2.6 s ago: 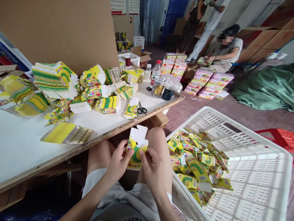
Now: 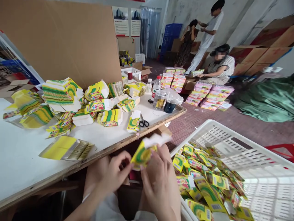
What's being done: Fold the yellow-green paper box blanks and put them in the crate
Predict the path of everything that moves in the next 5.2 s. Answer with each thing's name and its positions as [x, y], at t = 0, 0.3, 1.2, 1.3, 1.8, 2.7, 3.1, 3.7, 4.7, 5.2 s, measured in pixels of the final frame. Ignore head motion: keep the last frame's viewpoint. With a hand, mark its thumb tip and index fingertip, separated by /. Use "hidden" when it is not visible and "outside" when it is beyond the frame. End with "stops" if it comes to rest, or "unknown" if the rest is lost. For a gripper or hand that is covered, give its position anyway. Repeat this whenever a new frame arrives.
yellow-green paper box blank: [145, 152] [130, 174] [129, 180] [128, 192] [130, 187] [152, 183] [186, 177] [170, 172] hidden hidden
yellow-green paper box blank: [134, 122] [134, 122] [134, 122] [134, 122] [134, 122] [134, 122] [134, 122] [134, 122] [134, 119] [144, 170]
left hand: [132, 157]/[130, 160] [122, 181]/[126, 178] [126, 182]/[124, 159] [126, 188]/[128, 169] [129, 183]/[131, 165] [151, 176]/[152, 156] [143, 131]/[139, 124] [166, 165]/[167, 160] [133, 126]/[129, 123] [138, 181]/[138, 180]
right hand: [145, 166]/[148, 152] [130, 170]/[133, 161] [137, 175]/[137, 162] [137, 176]/[133, 173] [140, 174]/[135, 166] [160, 167]/[159, 162] [199, 165]/[195, 159] [174, 164]/[174, 154] [167, 179]/[161, 174] [144, 174]/[147, 159]

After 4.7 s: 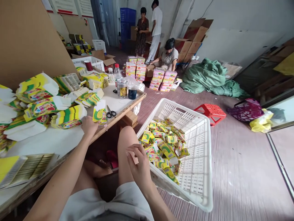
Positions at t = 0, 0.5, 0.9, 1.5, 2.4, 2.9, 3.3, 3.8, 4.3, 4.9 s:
yellow-green paper box blank: [99, 113] [110, 154] [108, 153] [110, 159] [109, 162] [110, 173] [111, 170] [118, 167] hidden hidden
yellow-green paper box blank: hidden [99, 116] [99, 116] [99, 116] [99, 116] [99, 116] [99, 116] [99, 116] [98, 115] [110, 137]
left hand: [99, 120]/[94, 119] [106, 166]/[106, 164] [103, 166]/[103, 167] [104, 168]/[108, 165] [103, 162]/[101, 146] [106, 171]/[104, 149] [107, 168]/[110, 153] [115, 163]/[115, 148] [98, 118]/[94, 115] [101, 144]/[103, 145]
right hand: [130, 153]/[125, 151] [109, 157]/[109, 144] [108, 159]/[109, 145] [108, 158]/[111, 149] [113, 157]/[113, 147] [114, 154]/[111, 148] [113, 160]/[111, 151] [120, 152]/[118, 149] [147, 144]/[148, 143] [115, 151]/[113, 139]

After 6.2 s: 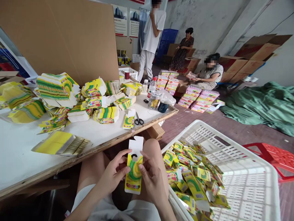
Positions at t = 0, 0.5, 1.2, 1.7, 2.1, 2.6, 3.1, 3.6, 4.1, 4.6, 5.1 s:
yellow-green paper box blank: [135, 169] [134, 177] [135, 173] [180, 158] [216, 187] stops
yellow-green paper box blank: [129, 120] [129, 120] [129, 120] [129, 120] [129, 118] [143, 150] [133, 176] [134, 162] [133, 180] [135, 180] [134, 177]
left hand: [131, 166]/[131, 152] [133, 171]/[135, 156] [133, 168]/[135, 153] [139, 141]/[138, 132] [127, 121]/[124, 118] [137, 159]/[137, 159] [131, 170]/[140, 166] [130, 162]/[129, 152] [132, 178]/[131, 164] [133, 177]/[134, 160] [132, 174]/[132, 157]
right hand: [140, 164]/[140, 153] [145, 161]/[139, 157] [139, 162]/[138, 151] [178, 157]/[178, 153] [171, 160]/[170, 157] [141, 160]/[144, 145] [135, 167]/[135, 160] [138, 163]/[137, 161] [138, 169]/[136, 161] [145, 165]/[138, 161] [138, 165]/[135, 155]

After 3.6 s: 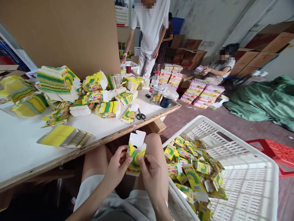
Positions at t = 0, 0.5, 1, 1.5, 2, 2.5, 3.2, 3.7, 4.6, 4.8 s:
yellow-green paper box blank: [136, 155] [135, 171] [137, 171] [136, 169] [203, 148] hidden hidden hidden hidden hidden
yellow-green paper box blank: [130, 114] [130, 114] [130, 114] [130, 114] [131, 113] [133, 127] [131, 161] [133, 162] [132, 167] [135, 168]
left hand: [132, 155]/[130, 146] [134, 170]/[132, 157] [134, 169]/[135, 153] [134, 167]/[134, 151] [136, 122]/[131, 113] [127, 130]/[129, 129] [130, 156]/[136, 155] [130, 160]/[129, 146] [131, 161]/[134, 149] [135, 163]/[137, 151]
right hand: [139, 157]/[138, 154] [140, 162]/[137, 154] [146, 158]/[140, 154] [139, 158]/[137, 148] [182, 156]/[184, 153] [148, 152]/[148, 141] [139, 157]/[144, 148] [140, 158]/[140, 148] [137, 158]/[137, 149] [139, 157]/[138, 149]

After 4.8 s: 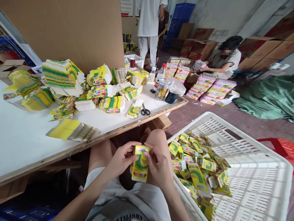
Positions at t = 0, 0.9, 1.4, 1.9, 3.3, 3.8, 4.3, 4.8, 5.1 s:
yellow-green paper box blank: [134, 110] [138, 125] [141, 137] [137, 156] [138, 163] [155, 162] hidden hidden hidden
yellow-green paper box blank: hidden hidden [134, 110] [134, 110] [134, 110] [134, 110] [135, 109] [147, 140] [144, 159]
right hand: [144, 152]/[143, 144] [162, 150]/[161, 148] [141, 145]/[145, 132] [144, 150]/[148, 141] [142, 153]/[141, 146] [162, 151]/[159, 147] [177, 153]/[174, 150] [145, 147]/[148, 134] [144, 151]/[146, 146]

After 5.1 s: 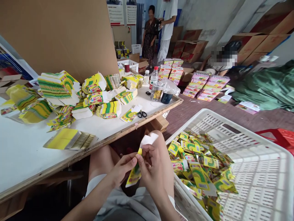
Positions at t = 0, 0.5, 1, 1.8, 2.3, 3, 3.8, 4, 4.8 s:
yellow-green paper box blank: [139, 162] [137, 154] [136, 157] [141, 161] [141, 160] [143, 160] hidden hidden hidden
yellow-green paper box blank: [130, 114] [130, 114] [130, 114] [130, 114] [130, 114] [130, 114] [134, 113] [132, 113] [140, 153]
left hand: [137, 156]/[145, 158] [135, 151]/[139, 148] [135, 150]/[135, 150] [140, 161]/[135, 141] [139, 159]/[140, 143] [143, 160]/[142, 142] [137, 118]/[134, 111] [131, 113]/[128, 110] [137, 161]/[140, 155]
right hand: [140, 153]/[142, 149] [141, 152]/[140, 152] [140, 152]/[141, 158] [148, 151]/[148, 141] [145, 152]/[143, 142] [146, 153]/[147, 144] [196, 151]/[206, 149] [178, 153]/[178, 151] [136, 157]/[137, 150]

